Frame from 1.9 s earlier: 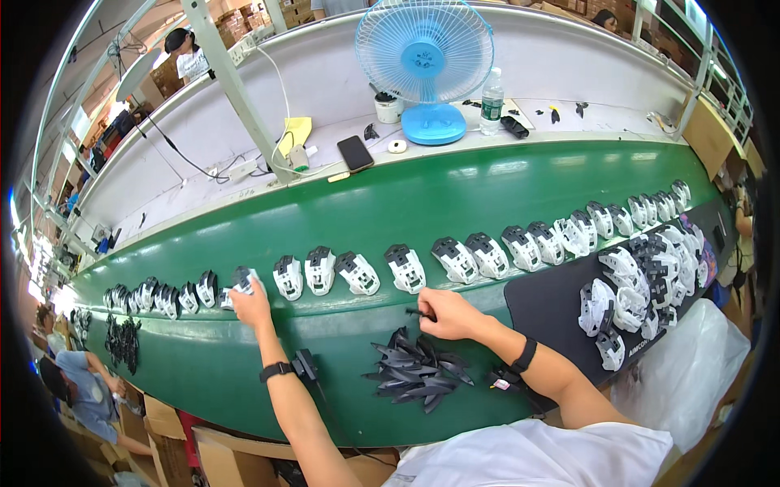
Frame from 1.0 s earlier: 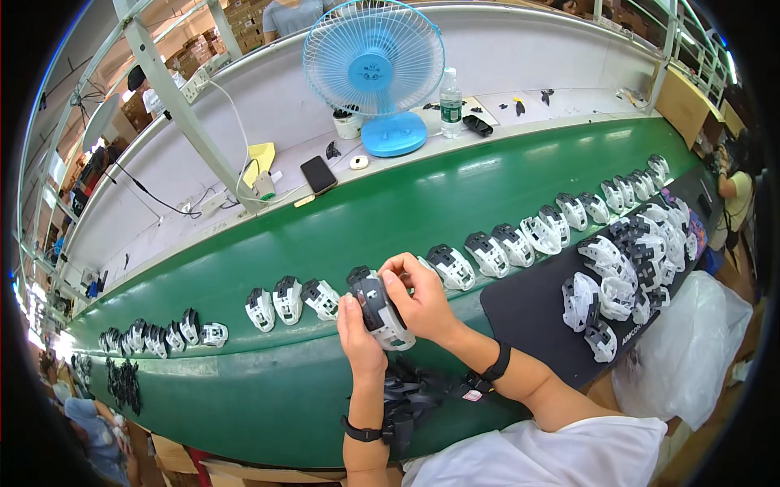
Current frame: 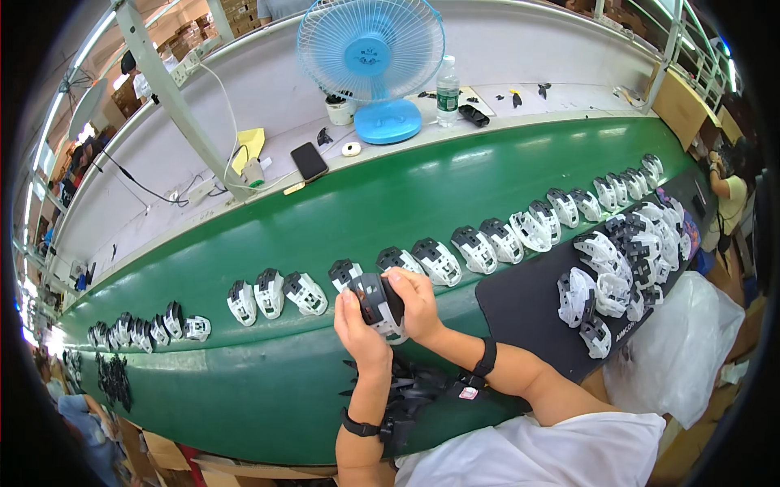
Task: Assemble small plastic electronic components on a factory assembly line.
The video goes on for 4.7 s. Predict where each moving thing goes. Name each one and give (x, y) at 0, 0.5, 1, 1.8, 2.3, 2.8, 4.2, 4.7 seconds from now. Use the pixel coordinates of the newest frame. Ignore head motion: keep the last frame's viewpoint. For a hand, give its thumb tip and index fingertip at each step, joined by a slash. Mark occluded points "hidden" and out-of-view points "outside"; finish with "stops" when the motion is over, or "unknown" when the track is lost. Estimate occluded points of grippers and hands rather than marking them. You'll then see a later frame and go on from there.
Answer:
white and black mouse shell: (379, 307) (218, 316) (218, 319) (218, 332) stops
white and black mouse shell: (241, 302) (241, 302) (257, 297) (289, 308) (361, 317) (397, 312) (411, 311) (371, 307)
black plastic side strip: hidden hidden hidden (372, 338) (398, 291) (419, 298) (411, 302) (383, 301)
left hand: (344, 293)/(362, 293) (194, 301)/(199, 309) (230, 289)/(218, 280) (242, 288)/(243, 274) (331, 286)/(340, 273) (343, 292)/(350, 281) (365, 299)/(372, 291) (333, 294)/(351, 280)
right hand: (392, 275)/(379, 289) (378, 347)/(372, 335) (373, 343)/(374, 333) (386, 339)/(379, 323) (376, 288)/(379, 295) (428, 249)/(414, 281) (408, 271)/(400, 285) (379, 291)/(371, 284)

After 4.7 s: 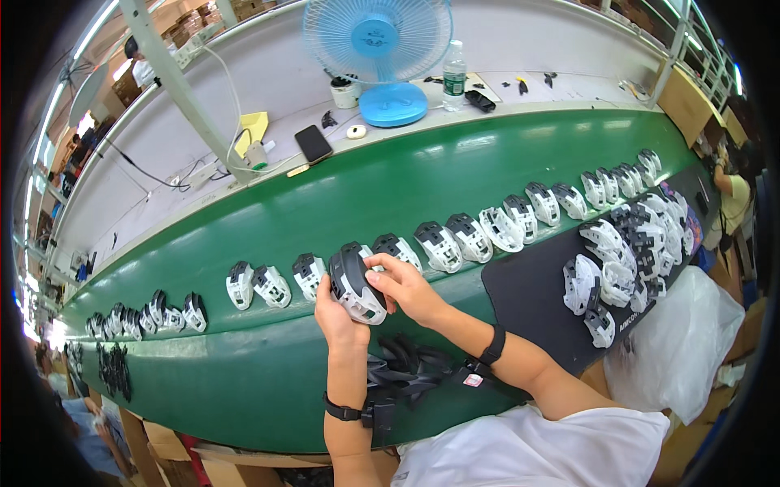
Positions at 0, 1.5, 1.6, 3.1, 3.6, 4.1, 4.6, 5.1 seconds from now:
white and black mouse shell: (357, 286) (207, 307) stops
white and black mouse shell: (240, 285) (302, 287) (312, 292) (421, 285) (395, 283) (219, 300) (227, 299) (227, 299)
white and black mouse shell: (271, 286) (271, 286) (271, 286) (271, 286) (271, 286) (271, 286) (245, 289) (392, 284)
black plastic side strip: hidden (354, 302) (359, 301) (415, 286) (399, 283) hidden hidden hidden
black plastic side strip: hidden hidden hidden hidden hidden (386, 336) (375, 320) (429, 280)
left hand: (323, 278)/(341, 263) (288, 275)/(281, 262) (295, 277)/(293, 264) (380, 283)/(382, 286) (344, 275)/(360, 279) (193, 289)/(192, 296) (252, 279)/(223, 290) (310, 282)/(335, 265)
right hand: (370, 274)/(362, 267) (376, 309)/(367, 296) (379, 304)/(371, 294) (417, 268)/(407, 284) (403, 264)/(389, 266) (384, 338)/(392, 324) (372, 330)/(389, 323) (420, 251)/(407, 257)

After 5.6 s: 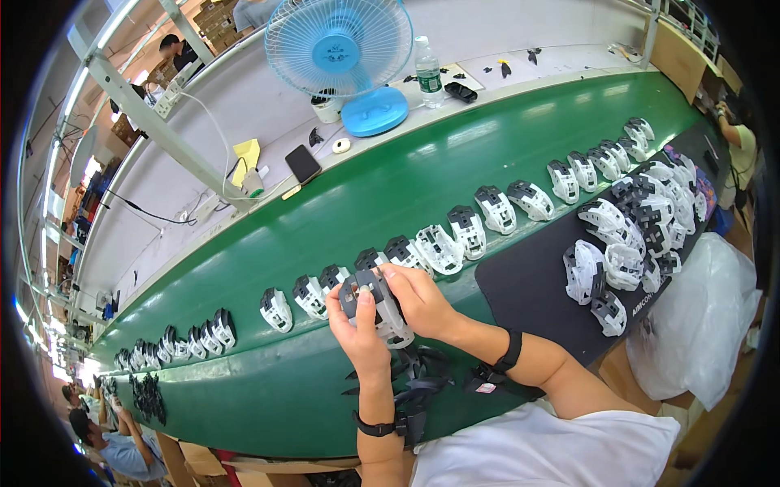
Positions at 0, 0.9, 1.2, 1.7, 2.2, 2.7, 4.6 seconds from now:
white and black mouse shell: (377, 308) (386, 304) (385, 298) (240, 311) (222, 330) stops
white and black mouse shell: (275, 309) (275, 309) (275, 309) (275, 309) (275, 309) (274, 313) (421, 293)
black plastic side strip: (391, 296) (406, 306) (408, 296) hidden hidden hidden hidden
left hand: (363, 293)/(354, 283) (383, 298)/(361, 290) (381, 291)/(366, 279) (228, 300)/(219, 305) (234, 298)/(220, 307) (283, 299)/(259, 310) (440, 282)/(408, 274)
right hand: (389, 270)/(377, 286) (398, 278)/(393, 293) (409, 270)/(409, 292) (388, 321)/(394, 317) (395, 373)/(391, 349) (405, 359)/(405, 351) (447, 251)/(440, 255)

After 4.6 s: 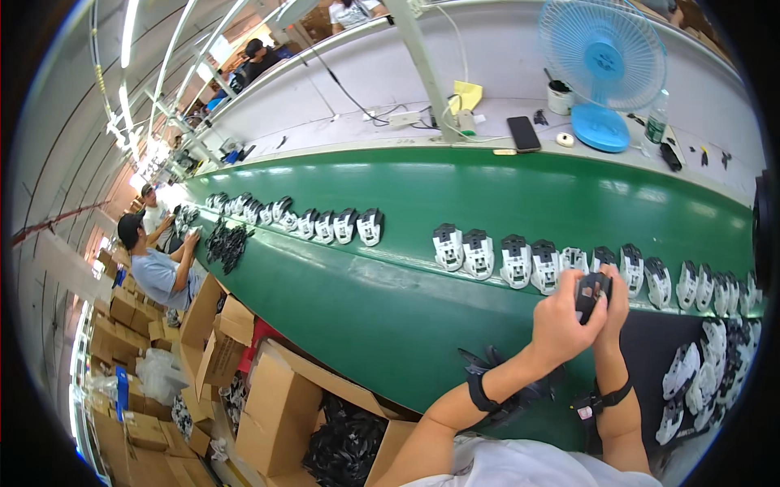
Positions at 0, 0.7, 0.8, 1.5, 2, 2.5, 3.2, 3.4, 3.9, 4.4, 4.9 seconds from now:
white and black mouse shell: (591, 296) (588, 278) (588, 277) (598, 281) (572, 296) (571, 302) (560, 306) (565, 301) (549, 307) (548, 312) (537, 326)
left hand: (601, 297)/(582, 275) (596, 278)/(578, 258) (597, 276)/(580, 258) (608, 286)/(592, 265) (547, 263)/(524, 244) (373, 273)/(342, 258) (553, 286)/(554, 288) (547, 277)/(554, 284) (533, 281)/(540, 277) (211, 314)/(198, 317) (524, 314)/(517, 305)
right hand: (610, 277)/(601, 277) (617, 263)/(600, 267) (616, 263)/(598, 267) (616, 265)/(597, 264) (598, 270)/(580, 272) (597, 264)/(581, 263) (584, 272)/(570, 281) (588, 275)/(574, 279) (575, 281)/(560, 285) (569, 281)/(556, 292) (553, 296)/(541, 314)

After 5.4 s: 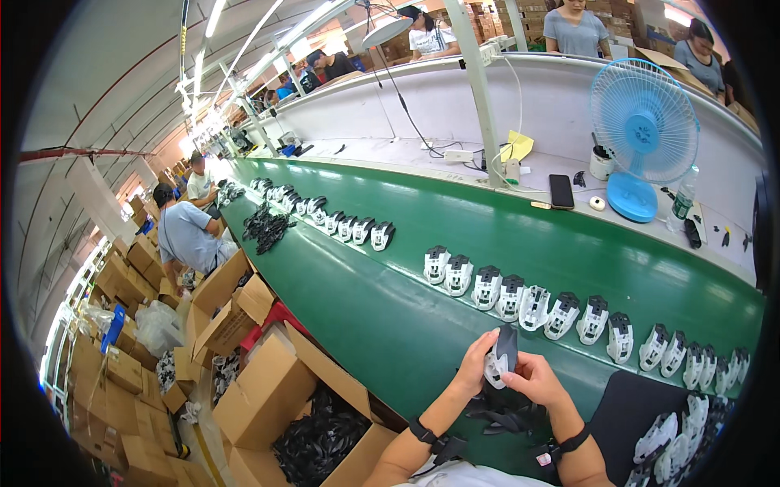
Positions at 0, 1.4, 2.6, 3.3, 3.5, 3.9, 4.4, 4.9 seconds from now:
white and black mouse shell: (501, 357) (483, 344) (414, 261) (414, 261) (414, 261) (414, 261) (414, 261) hidden
white and black mouse shell: (435, 264) (435, 264) (442, 245) (625, 350) (606, 357) (599, 356) (593, 349) (391, 254)
black plastic side strip: hidden hidden (520, 379) (593, 354) hidden hidden hidden hidden
left hand: (493, 332)/(502, 336) (480, 317)/(470, 310) (450, 250)/(430, 243) (586, 334)/(588, 331) (574, 335)/(568, 322) (581, 345)/(573, 322) (570, 351)/(558, 330) (390, 240)/(391, 245)
right hand: (504, 374)/(498, 367) (516, 372)/(517, 369) (528, 386)/(523, 368) (606, 335)/(598, 328) (585, 338)/(585, 325) (578, 330)/(574, 323) (587, 343)/(582, 337) (482, 405)/(490, 377)

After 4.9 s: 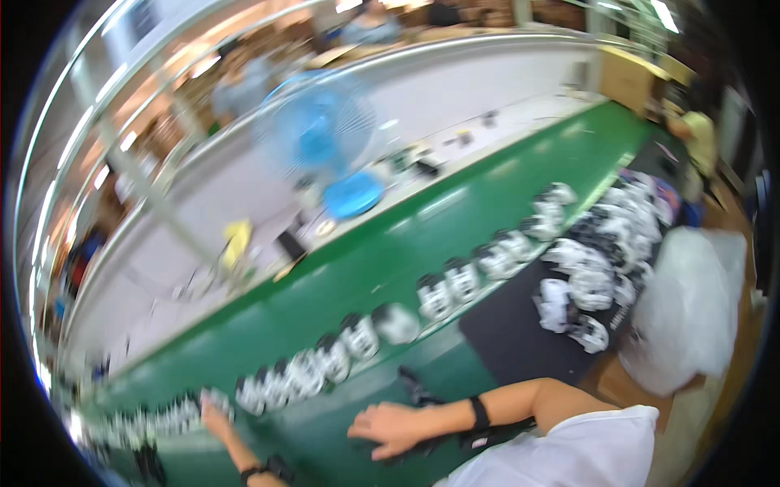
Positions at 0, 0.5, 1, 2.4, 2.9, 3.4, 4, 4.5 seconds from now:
white and black mouse shell: (250, 394) (248, 389) (239, 381) (390, 352) (392, 352) (385, 356) (269, 366) hidden
black plastic side strip: hidden (359, 430) (363, 385) (400, 350) (394, 354) (391, 358) hidden hidden
left hand: (207, 394)/(214, 396) (229, 377)/(224, 393) (230, 365)/(221, 370) (374, 345)/(371, 331) (366, 348)/(363, 340) (365, 351)/(363, 348) (252, 358)/(259, 362) (236, 366)/(220, 375)
right hand: (377, 447)/(356, 428) (378, 428)/(365, 420) (374, 381)/(371, 373) (394, 325)/(380, 314) (383, 330)/(369, 331) (386, 338)/(377, 342) (390, 345)/(396, 341) (417, 381)/(420, 364)

